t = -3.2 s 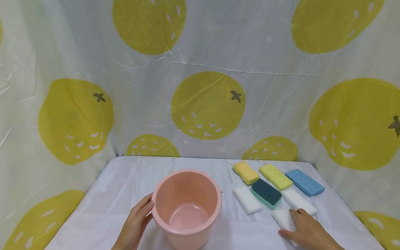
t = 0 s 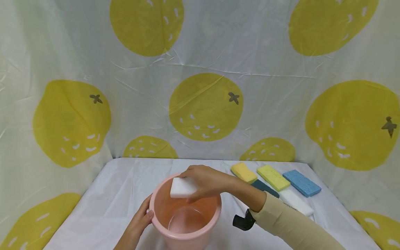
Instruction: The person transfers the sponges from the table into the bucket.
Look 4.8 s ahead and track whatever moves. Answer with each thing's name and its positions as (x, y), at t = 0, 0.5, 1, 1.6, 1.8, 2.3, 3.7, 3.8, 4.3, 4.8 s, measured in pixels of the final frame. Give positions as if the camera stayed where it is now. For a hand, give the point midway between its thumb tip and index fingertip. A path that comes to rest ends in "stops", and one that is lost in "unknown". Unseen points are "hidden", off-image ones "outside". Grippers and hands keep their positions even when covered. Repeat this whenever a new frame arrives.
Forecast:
white sponge: (186, 187) (189, 222) stops
right hand: (187, 192) (187, 187) (201, 180) (222, 176) (228, 175) (245, 177) (248, 197) (247, 198) (247, 201) (249, 203)

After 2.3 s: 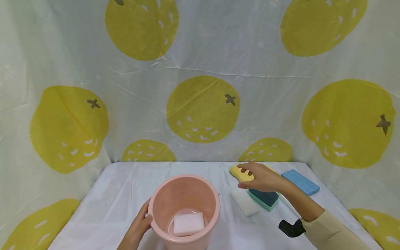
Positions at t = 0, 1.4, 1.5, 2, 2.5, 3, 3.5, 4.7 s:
white sponge: (245, 203) (245, 203) (245, 203) (243, 202) (243, 203) (242, 201) (243, 195) (225, 171)
right hand: (242, 178) (246, 198) (246, 199) (246, 202) (248, 203) (248, 201) (246, 194) (228, 171)

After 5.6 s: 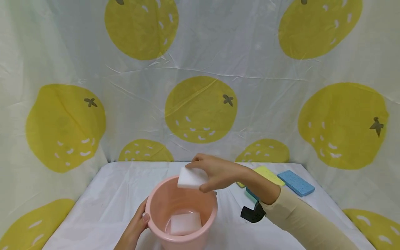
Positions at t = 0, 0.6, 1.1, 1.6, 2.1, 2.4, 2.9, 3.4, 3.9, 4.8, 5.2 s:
white sponge: (194, 178) (182, 186) (180, 207) (181, 218) stops
right hand: (197, 179) (186, 186) (182, 187) (190, 185) (206, 182) (218, 180) (232, 179) (249, 180) (264, 188) (265, 195) (265, 192)

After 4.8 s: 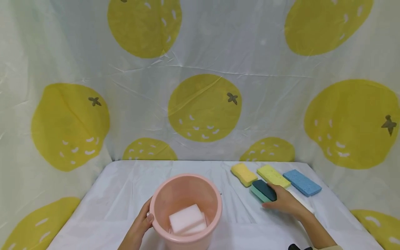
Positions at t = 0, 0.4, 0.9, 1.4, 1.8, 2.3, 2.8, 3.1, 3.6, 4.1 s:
green scouring sponge: (264, 193) (264, 191) (267, 186) (259, 176) (250, 170) (230, 167) (207, 172) (194, 180) (185, 187) (190, 213)
right hand: (270, 194) (270, 192) (272, 188) (263, 177) (254, 170) (234, 170) (212, 175) (199, 181) (189, 188) (197, 181)

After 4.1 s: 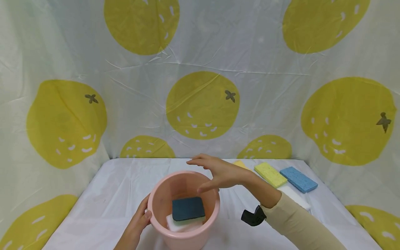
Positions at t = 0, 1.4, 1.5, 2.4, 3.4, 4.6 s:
right hand: (195, 178) (240, 168) (243, 168) (268, 169) (290, 187) (289, 193)

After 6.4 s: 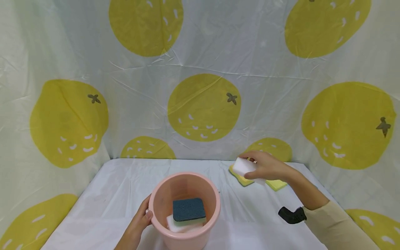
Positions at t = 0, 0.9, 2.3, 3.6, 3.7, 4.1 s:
white sponge: (249, 171) (215, 173) (186, 207) stops
right hand: (246, 168) (211, 171) (187, 183) (219, 171) (222, 171) (232, 169)

